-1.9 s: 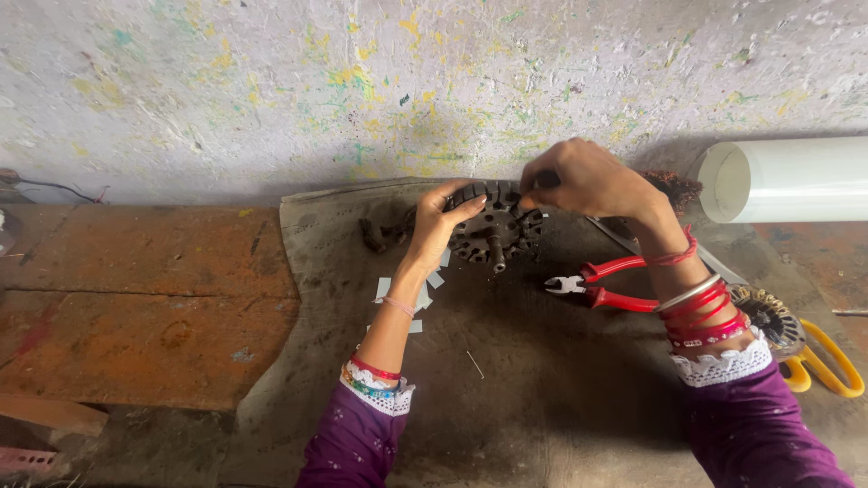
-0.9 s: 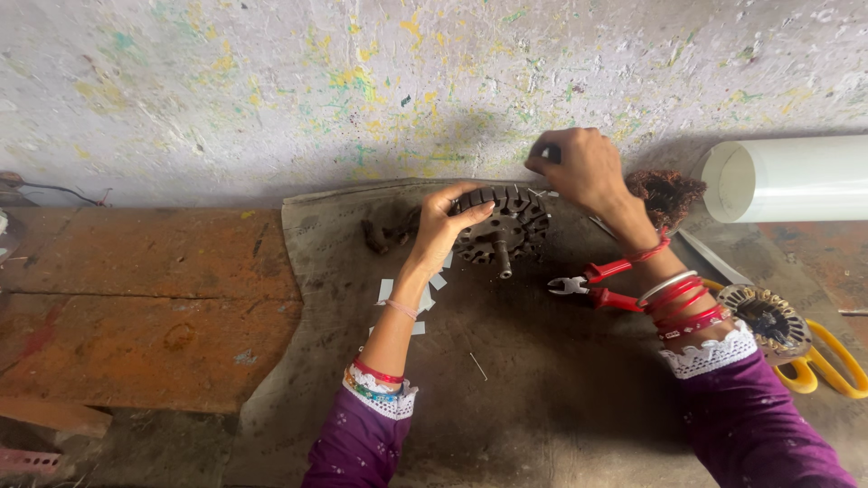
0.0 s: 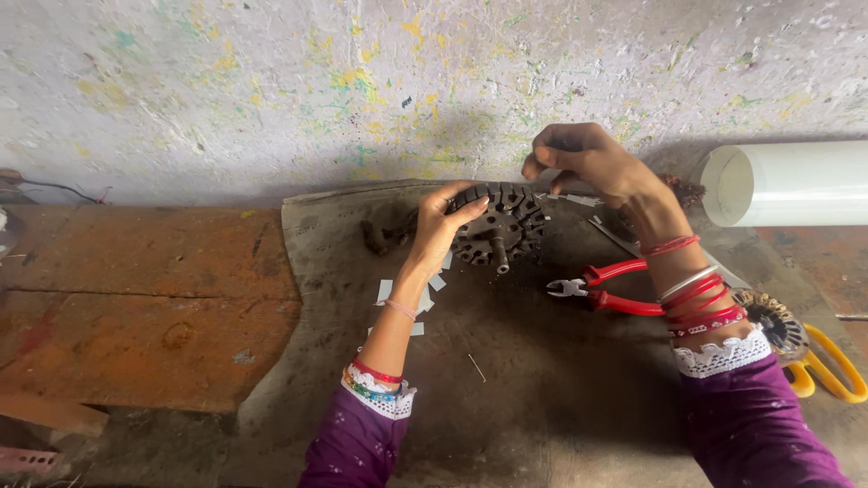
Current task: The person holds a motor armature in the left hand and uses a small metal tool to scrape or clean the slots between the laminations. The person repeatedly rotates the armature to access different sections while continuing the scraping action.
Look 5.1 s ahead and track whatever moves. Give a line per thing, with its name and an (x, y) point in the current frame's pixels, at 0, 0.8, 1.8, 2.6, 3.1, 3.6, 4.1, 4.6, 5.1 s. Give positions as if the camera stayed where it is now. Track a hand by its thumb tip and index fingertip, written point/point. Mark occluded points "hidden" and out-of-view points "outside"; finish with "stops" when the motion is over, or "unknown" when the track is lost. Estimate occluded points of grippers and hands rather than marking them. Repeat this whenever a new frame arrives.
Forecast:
right hand: (540, 152)/(537, 161) (531, 204)/(531, 192) (529, 148)/(530, 158) (535, 202)/(534, 192) (519, 213)/(513, 201) (555, 148)/(554, 144) (553, 153)/(551, 159) (516, 182)/(512, 175) (544, 130)/(536, 137)

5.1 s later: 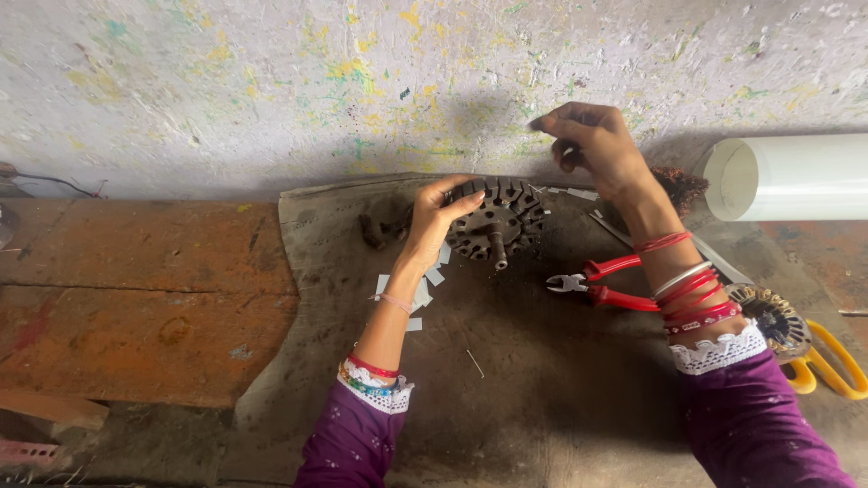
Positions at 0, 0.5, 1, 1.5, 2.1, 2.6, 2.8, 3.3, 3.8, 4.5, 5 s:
left hand: (482, 198)/(483, 183) (478, 194)/(480, 182) (479, 194)/(480, 180) (481, 195)/(482, 183) (483, 200)/(483, 187) (493, 203)/(489, 186) (501, 205)/(490, 186) (500, 208)/(492, 190) (492, 202)/(485, 182) (504, 219)/(497, 195) (502, 217)/(495, 191)
right hand: (547, 121)/(539, 128) (528, 183)/(524, 171) (531, 182)/(528, 169) (531, 195)/(525, 185) (525, 176)/(526, 169) (519, 176)/(522, 170) (515, 174)/(516, 168) (522, 173)/(521, 165) (517, 176)/(517, 172) (535, 130)/(531, 139) (554, 113)/(549, 125)

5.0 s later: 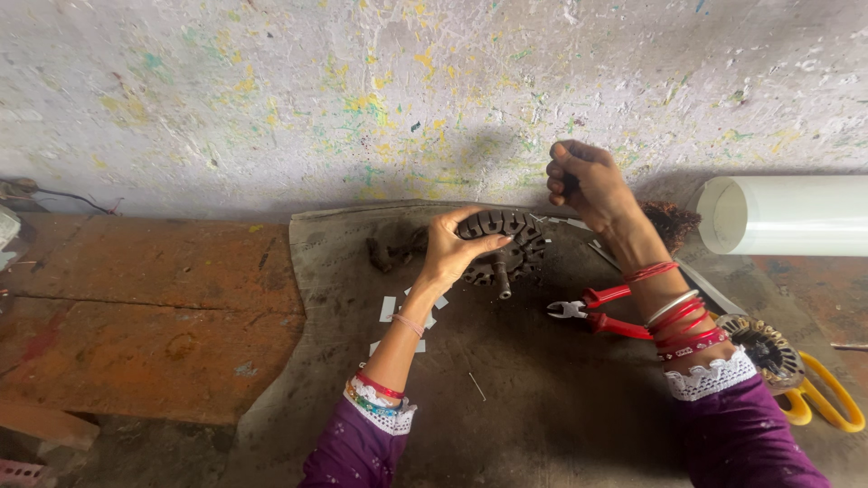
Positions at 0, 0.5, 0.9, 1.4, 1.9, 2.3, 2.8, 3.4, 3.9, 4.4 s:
right hand: (557, 145)/(552, 156) (534, 226)/(533, 211) (529, 225)/(530, 214) (531, 243)/(532, 232) (514, 189)/(513, 183) (554, 160)/(560, 153) (523, 230)/(531, 215) (527, 182)/(528, 177) (532, 194)/(535, 201) (525, 227)/(523, 219)

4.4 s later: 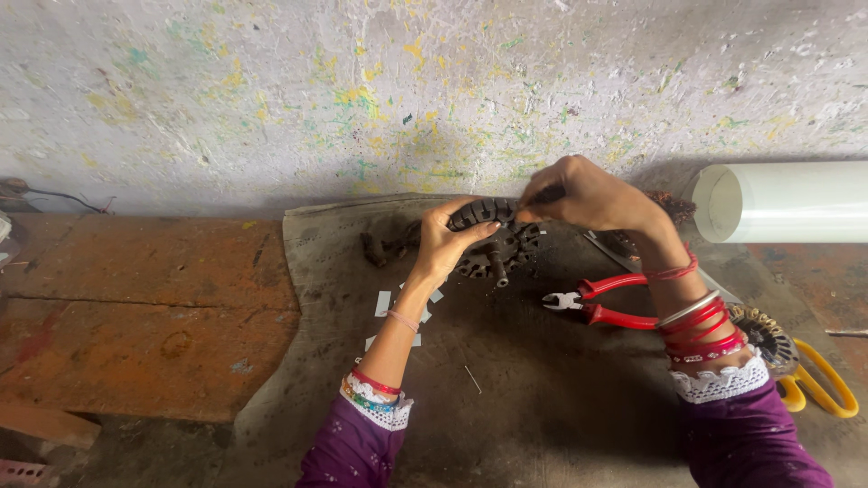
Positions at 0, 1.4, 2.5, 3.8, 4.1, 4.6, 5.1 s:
right hand: (521, 220)/(519, 212) (527, 205)/(511, 195) (507, 210)/(508, 200) (523, 221)/(521, 212) (514, 165)/(510, 174) (529, 199)/(522, 187) (533, 204)/(531, 203)

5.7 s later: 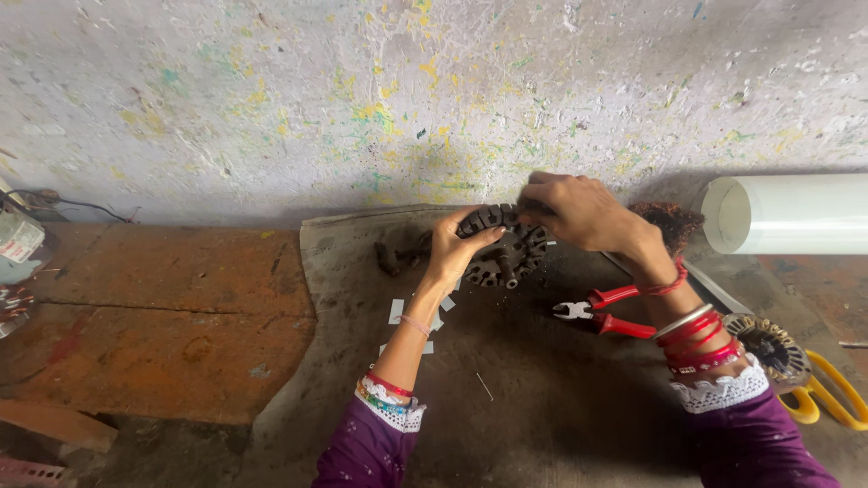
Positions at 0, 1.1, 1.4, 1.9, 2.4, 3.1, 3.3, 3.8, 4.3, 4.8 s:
right hand: (524, 220)/(527, 209) (560, 167)/(557, 163) (557, 152)/(548, 166) (543, 237)/(542, 227) (538, 235)/(539, 225) (574, 169)/(572, 165) (580, 148)/(574, 165) (531, 220)/(532, 215) (513, 206)/(517, 198) (512, 202)/(516, 193)

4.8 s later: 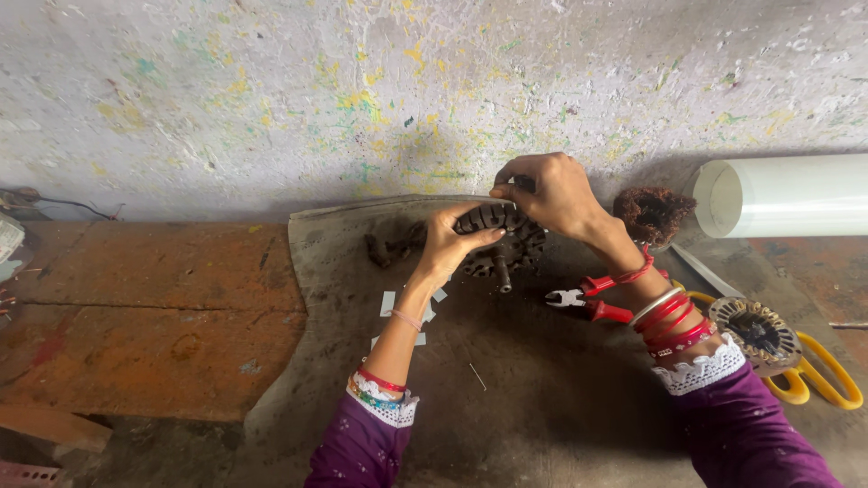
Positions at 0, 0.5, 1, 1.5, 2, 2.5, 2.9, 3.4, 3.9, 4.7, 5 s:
left hand: (499, 236)/(498, 210) (496, 232)/(493, 210) (493, 225)/(489, 206) (499, 232)/(493, 212) (495, 230)/(491, 209) (496, 231)/(492, 209) (492, 228)/(489, 209) (489, 221)/(485, 202) (491, 224)/(487, 205) (496, 228)/(493, 211) (498, 233)/(495, 210)
right hand: (500, 192)/(504, 183) (552, 138)/(539, 153) (532, 219)/(534, 207) (529, 236)/(523, 223) (528, 234)/(525, 228) (551, 149)/(550, 147) (523, 178)/(532, 170) (523, 223)/(518, 225) (518, 213)/(517, 195) (501, 208)/(506, 196) (531, 162)/(539, 154)

